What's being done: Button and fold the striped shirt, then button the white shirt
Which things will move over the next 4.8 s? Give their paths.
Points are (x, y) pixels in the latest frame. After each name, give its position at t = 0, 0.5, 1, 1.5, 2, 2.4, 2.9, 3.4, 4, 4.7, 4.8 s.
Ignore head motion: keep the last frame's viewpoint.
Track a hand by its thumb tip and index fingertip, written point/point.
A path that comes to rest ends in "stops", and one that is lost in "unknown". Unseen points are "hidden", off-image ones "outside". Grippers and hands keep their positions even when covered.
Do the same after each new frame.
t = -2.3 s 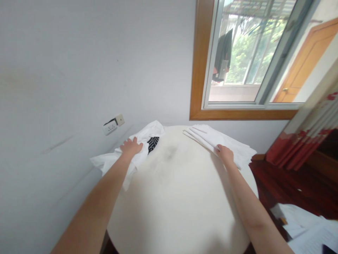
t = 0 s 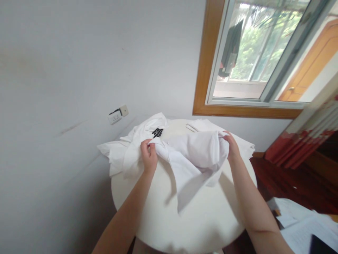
white button-up shirt: (192, 157) (194, 164) (196, 162) (190, 181) (188, 179) (184, 179) (187, 176) (183, 170) (186, 190) (183, 186) (182, 184)
left hand: (152, 144)/(152, 140) (157, 147)/(158, 154) (189, 175)/(189, 173) (189, 161)/(189, 155) (171, 130)/(170, 133) (172, 133)/(174, 128) (174, 162)/(177, 161) unknown
right hand: (222, 138)/(219, 135) (214, 156)/(205, 148) (215, 137)/(212, 138) (199, 146)/(196, 142) (198, 160)/(194, 139) (192, 161)/(184, 150) (208, 153)/(203, 155) (229, 142)/(226, 142) (186, 173)/(186, 162) (182, 148)/(183, 144) (182, 148)/(182, 146)

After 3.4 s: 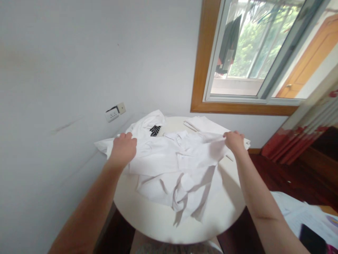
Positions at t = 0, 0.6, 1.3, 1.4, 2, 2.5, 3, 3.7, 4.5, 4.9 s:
white button-up shirt: (180, 166) (182, 184) (180, 182) stops
right hand: (225, 138)/(221, 139) (183, 169)/(182, 158) (179, 145)/(180, 141) (179, 145)/(179, 143) (181, 142)/(180, 141) (183, 141)/(181, 141) (182, 141)/(181, 141) (180, 144)/(178, 141) (179, 146)/(178, 145) (183, 141)/(183, 141)

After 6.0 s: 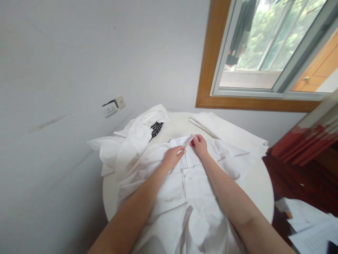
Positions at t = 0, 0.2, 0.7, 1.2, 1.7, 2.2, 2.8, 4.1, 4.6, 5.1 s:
white button-up shirt: (185, 188) (185, 188) (185, 187) (185, 186) (182, 178) stops
left hand: (185, 151)/(186, 150) (186, 151)/(185, 151) (184, 152)/(185, 154) (184, 165)/(184, 162) (180, 148)/(181, 148) (176, 149)/(179, 147) (180, 154)/(182, 150) (183, 154)/(183, 152) stops
right hand: (194, 138)/(193, 137) (193, 138)/(193, 137) (196, 137)/(196, 137) (196, 134)/(196, 134) (186, 154)/(182, 148) (188, 159)/(188, 159) (195, 157)/(195, 154) (189, 153)/(188, 155) stops

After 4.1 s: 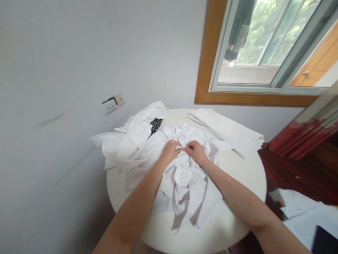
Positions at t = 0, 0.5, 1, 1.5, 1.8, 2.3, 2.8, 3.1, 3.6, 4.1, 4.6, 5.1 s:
white button-up shirt: (180, 169) (180, 168) (180, 168) (181, 168) (180, 166) (179, 161) (178, 166) (176, 162) (177, 163) (178, 162) (181, 156) (181, 157)
left hand: (181, 149)/(181, 147) (181, 148)/(183, 147) (182, 148)/(183, 148) (183, 148)/(184, 147) (175, 142)/(177, 141) (171, 142)/(172, 139) (172, 152)/(171, 150) (171, 140)/(169, 139) (172, 142)/(170, 141) (181, 151)/(179, 151) (180, 149)/(184, 148) (180, 149)/(184, 149)
right hand: (187, 148)/(186, 149) (187, 147)/(185, 147) (187, 148)/(185, 148) (187, 148)/(186, 147) (191, 146)/(188, 144) (188, 147)/(185, 142) (187, 167)/(190, 169) (186, 167)/(192, 170) (177, 157)/(181, 152) (186, 152)/(184, 151) (189, 147)/(187, 147) (187, 148)/(186, 148)

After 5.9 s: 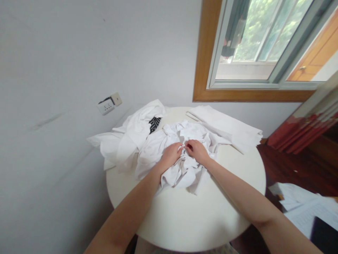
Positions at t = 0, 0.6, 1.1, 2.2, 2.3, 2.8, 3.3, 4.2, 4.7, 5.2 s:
left hand: (182, 148)/(183, 146) (181, 148)/(182, 148) (182, 148)/(182, 147) (183, 147)/(184, 146) (183, 147)/(184, 146) (183, 148)/(183, 146) (185, 148)/(186, 147) (183, 147)/(186, 147) (169, 138)/(170, 143) (168, 136)/(168, 139)
right hand: (186, 148)/(186, 145) (186, 149)/(183, 148) (186, 146)/(185, 148) (186, 143)/(186, 148) (186, 142)/(186, 148) (184, 145)/(186, 149) (187, 142)/(187, 148) (186, 145)/(186, 145) (198, 136)/(197, 139) (190, 153)/(181, 147)

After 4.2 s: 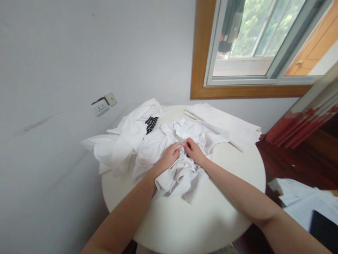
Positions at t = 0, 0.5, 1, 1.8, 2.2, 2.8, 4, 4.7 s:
left hand: (181, 147)/(184, 148) (166, 138)/(167, 144) (165, 137)/(165, 140) (162, 135)/(166, 140) (170, 143)/(172, 138) (182, 150)/(185, 147) (180, 148)/(183, 146) (180, 148)/(182, 146)
right hand: (184, 145)/(184, 145) (196, 136)/(195, 138) (188, 153)/(179, 148) (182, 155)/(176, 148) (187, 146)/(187, 151) (189, 144)/(189, 149) (186, 145)/(189, 150) (186, 142)/(188, 151)

